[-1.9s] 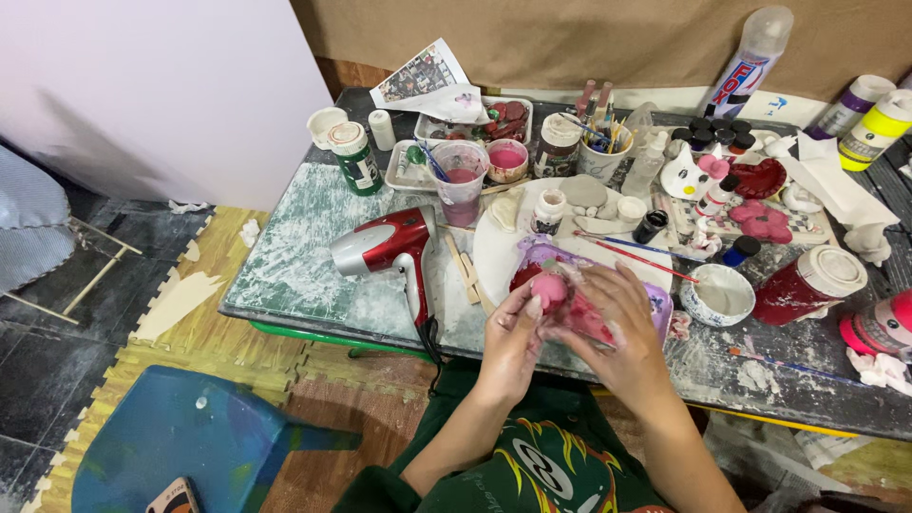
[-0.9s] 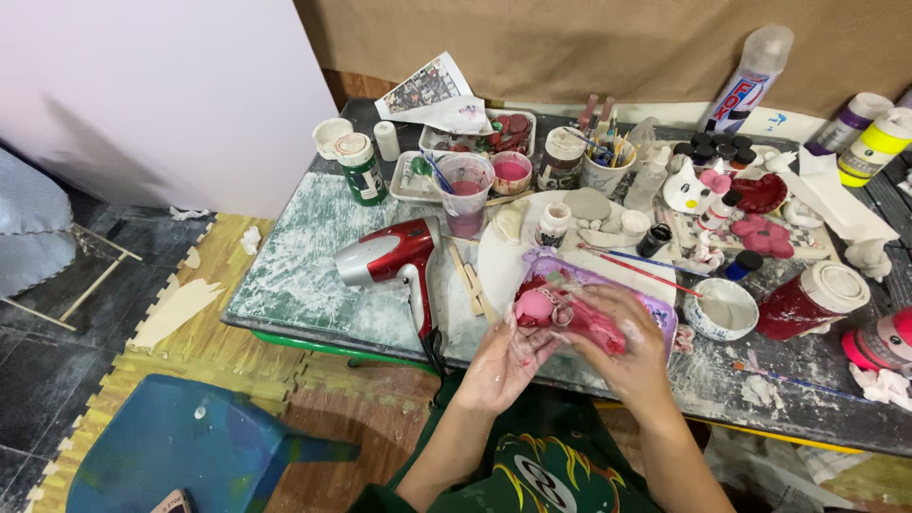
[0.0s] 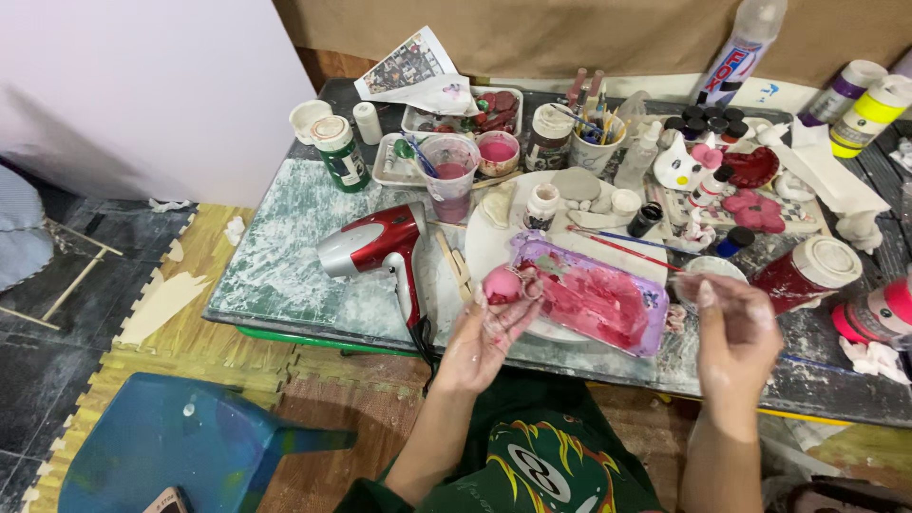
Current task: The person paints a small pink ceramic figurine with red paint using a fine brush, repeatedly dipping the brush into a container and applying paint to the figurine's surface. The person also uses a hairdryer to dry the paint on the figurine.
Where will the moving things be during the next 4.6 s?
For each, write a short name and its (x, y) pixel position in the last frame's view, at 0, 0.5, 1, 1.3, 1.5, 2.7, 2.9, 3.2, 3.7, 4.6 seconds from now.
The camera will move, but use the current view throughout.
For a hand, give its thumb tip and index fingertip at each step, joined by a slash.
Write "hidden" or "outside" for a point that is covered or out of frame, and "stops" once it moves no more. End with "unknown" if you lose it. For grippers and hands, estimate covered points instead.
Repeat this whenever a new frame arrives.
small pink ceramic figurine: (502, 286) (481, 275) (470, 277) (468, 278) (468, 280) (488, 290) stops
blue-handled fine paintbrush: (630, 239) (630, 239) (634, 245) (643, 245) (650, 244) (592, 289) (595, 288) (597, 296) (597, 309) (599, 318)
left hand: (479, 290)/(515, 277) (456, 281)/(490, 268) (448, 284)/(479, 268) (445, 285)/(478, 270) (445, 288)/(477, 272) (468, 297)/(489, 278) stops
right hand: (698, 293)/(702, 281) (680, 293)/(678, 271) (682, 263)/(680, 247) (694, 263)/(694, 249) (705, 256)/(706, 244) (597, 286)/(585, 286) (601, 287)/(590, 288) (599, 292)/(586, 295) (604, 307)/(594, 304) (613, 329)/(607, 317)

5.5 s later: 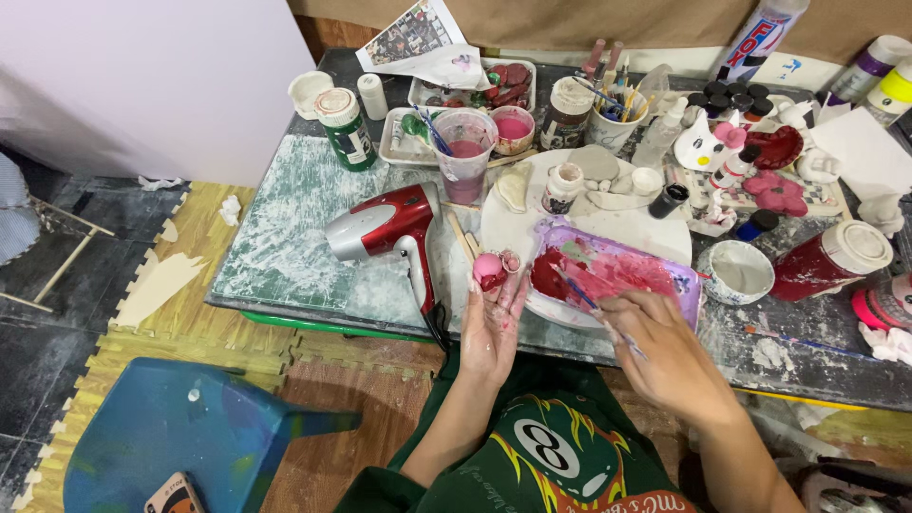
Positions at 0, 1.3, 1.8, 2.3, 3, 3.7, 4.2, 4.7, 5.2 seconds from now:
small pink ceramic figurine: (489, 269) (517, 224) (516, 225) (534, 252) (537, 259) (535, 257) (536, 260) (537, 267) (540, 269)
blue-handled fine paintbrush: (598, 312) (638, 270) (638, 286) (658, 358) (626, 369) (629, 367) (633, 370) (640, 379) (646, 384)
purple paint palette tray: (613, 281) (614, 290) (618, 286) (629, 291) stops
left hand: (472, 283)/(493, 257) (499, 232)/(514, 214) (497, 233)/(517, 217) (508, 264)/(544, 243) (513, 272)/(544, 248) (511, 271)/(543, 252) (511, 273)/(544, 253) (516, 288)/(539, 243) (517, 288)/(539, 242)
right hand: (612, 336)/(604, 314) (666, 265)/(659, 286) (660, 294)/(653, 286) (678, 370)/(690, 365) (634, 381)/(642, 380) (636, 377)/(640, 377) (647, 385)/(655, 381) (655, 395)/(664, 395) (666, 396)/(675, 398)

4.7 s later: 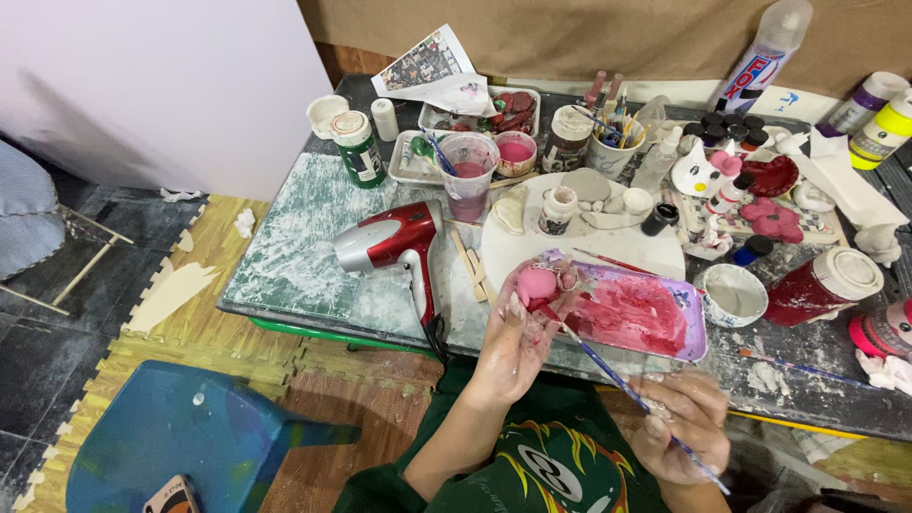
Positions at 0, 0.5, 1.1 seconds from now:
blue-handled fine paintbrush: (634, 398) (640, 403) (658, 395)
right hand: (649, 414)/(658, 415) (660, 415)/(669, 418) (689, 403)/(693, 402)

